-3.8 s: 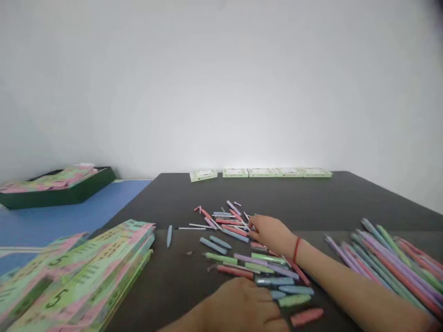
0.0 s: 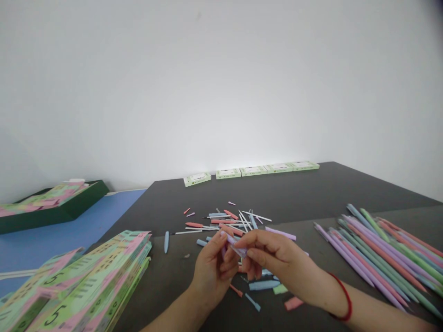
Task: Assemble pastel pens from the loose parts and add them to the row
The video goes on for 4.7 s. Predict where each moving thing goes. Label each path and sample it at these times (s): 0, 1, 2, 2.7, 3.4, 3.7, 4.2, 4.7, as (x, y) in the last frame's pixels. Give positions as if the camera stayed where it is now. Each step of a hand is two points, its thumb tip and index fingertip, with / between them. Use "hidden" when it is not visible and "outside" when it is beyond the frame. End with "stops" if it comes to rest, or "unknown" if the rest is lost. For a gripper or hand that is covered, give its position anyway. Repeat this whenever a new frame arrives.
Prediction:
purple pen barrel: (235, 244) (251, 217) (285, 304) stops
purple tapered pen section: (224, 249) (227, 249) (277, 292) (272, 285) (267, 281) outside (284, 311) (270, 297)
purple tapered pen section: hidden hidden hidden (286, 270) (294, 270) (304, 259) (298, 274) (293, 273)
left hand: (228, 233)/(230, 244) (231, 236)/(232, 228) (276, 286)/(286, 295) (283, 294)/(276, 289) (273, 289)/(275, 286) outside (281, 322)/(286, 324) (270, 307)/(268, 297)
right hand: (245, 251)/(234, 250) (261, 221)/(260, 229) (304, 248)/(303, 251) (282, 277)/(280, 281) (289, 279)/(288, 281) (315, 273)/(319, 278) (306, 281)/(310, 285) (304, 279)/(302, 273)

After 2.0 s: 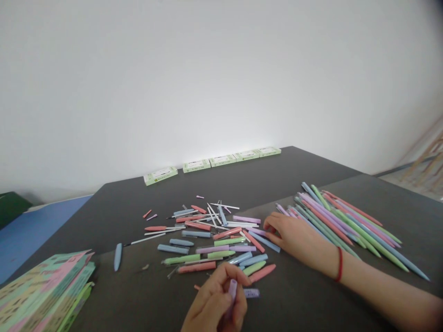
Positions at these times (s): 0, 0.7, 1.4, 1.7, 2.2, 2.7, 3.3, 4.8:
purple pen barrel: (248, 293) (248, 293) (248, 293) (248, 293) (248, 293) (248, 293) (248, 293) (222, 305)
purple tapered pen section: (230, 297) (231, 284) (227, 281) outside (247, 304) (234, 292) (227, 303) (227, 303)
purple tapered pen section: hidden (245, 263) (255, 258) (266, 242) (261, 257) (258, 258) hidden (260, 290)
left hand: (237, 281)/(248, 286) (246, 284)/(240, 281) (238, 281)/(239, 278) outside (247, 310)/(252, 309) (237, 297)/(235, 289) (194, 244)/(198, 249) (231, 312)/(224, 305)
right hand: (267, 231)/(267, 233) (243, 270)/(243, 272) (252, 267)/(251, 269) (276, 252)/(279, 257) (269, 262)/(272, 264) (267, 260)/(266, 254) (259, 301)/(254, 298) (250, 268)/(252, 285)

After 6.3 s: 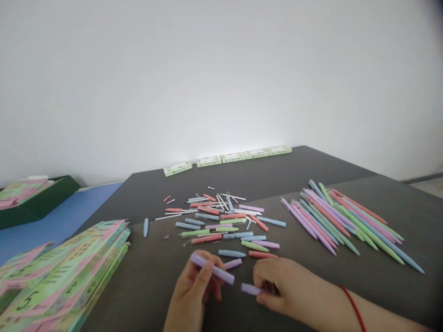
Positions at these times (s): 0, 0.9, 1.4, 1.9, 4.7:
purple pen barrel: (212, 268) (232, 309) (237, 294) (234, 280) (227, 298)
purple tapered pen section: (253, 290) (255, 268) stops
small metal spring: (186, 243) (186, 243) (197, 225) (262, 267) hidden
left hand: (214, 259)/(216, 266) (233, 279)/(246, 295) (233, 277)/(238, 279) (231, 273)/(229, 276) (234, 296)/(240, 324)
right hand: (262, 301)/(264, 300) (204, 242)/(203, 241) (202, 237)/(202, 240) (263, 264)/(267, 270) (186, 208)/(184, 202)

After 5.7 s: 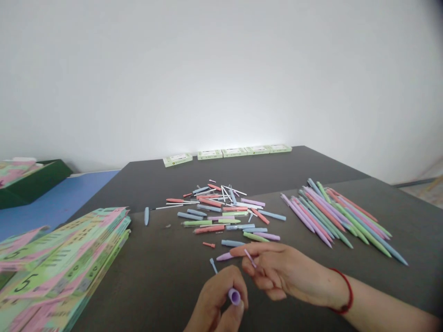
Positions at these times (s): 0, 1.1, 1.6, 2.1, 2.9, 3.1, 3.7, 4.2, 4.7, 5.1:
purple pen barrel: (235, 296) (241, 283) (237, 275) (232, 266) (232, 273) (250, 288) (248, 288) stops
left hand: (246, 300)/(244, 315) (244, 292)/(246, 278) unknown
right hand: (250, 262)/(232, 254) (252, 281)/(229, 272) unknown

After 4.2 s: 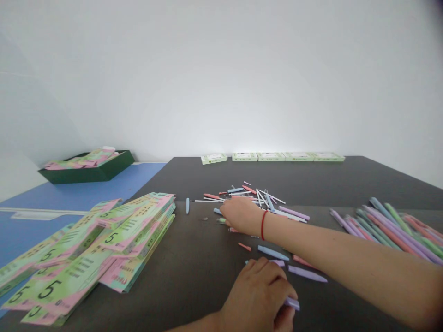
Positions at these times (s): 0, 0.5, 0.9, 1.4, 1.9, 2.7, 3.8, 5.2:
white ink refill: hidden hidden hidden (293, 247) (305, 257) (299, 250) (309, 249) (300, 250)
left hand: (289, 314)/(294, 304) (287, 310)/(296, 304) (281, 308)/(295, 304) (275, 278)/(275, 273) (249, 245)/(255, 249) (244, 241)/(249, 245) (259, 255)/(262, 257) (272, 268)/(275, 258)
right hand: (230, 222)/(229, 220) (246, 223)/(249, 225) (251, 225)/(251, 225) (285, 237)/(285, 245) (301, 249)/(290, 239) (300, 240)/(289, 249) (306, 244)/(295, 250) (298, 244)/(288, 248)

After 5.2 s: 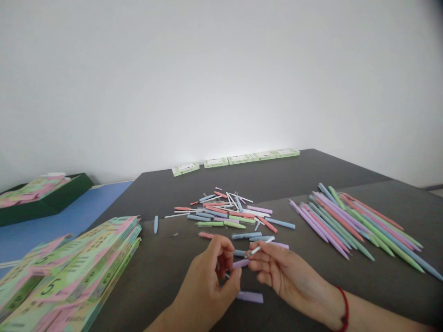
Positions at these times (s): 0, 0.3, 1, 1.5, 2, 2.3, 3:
purple pen barrel: (249, 297) (255, 295) (248, 278) (256, 295) hidden hidden hidden
purple tapered pen section: (266, 266) (266, 266) (266, 266) (266, 266) (266, 266) (270, 265) (294, 249)
white ink refill: (260, 247) (270, 252) (266, 282) (280, 299) (278, 304) (248, 269) (247, 260)
left hand: (237, 272)/(238, 260) (248, 298)/(254, 297) (242, 283)/(250, 283) (259, 301)/(263, 303) (253, 302)/(253, 316) (233, 272)/(235, 283) (230, 266)/(230, 279)
right hand: (258, 242)/(251, 247) (263, 245)/(260, 265) (272, 286)/(274, 319) (268, 301)/outside (259, 285)/outside (277, 269)/(271, 261) (296, 247)/(288, 249)

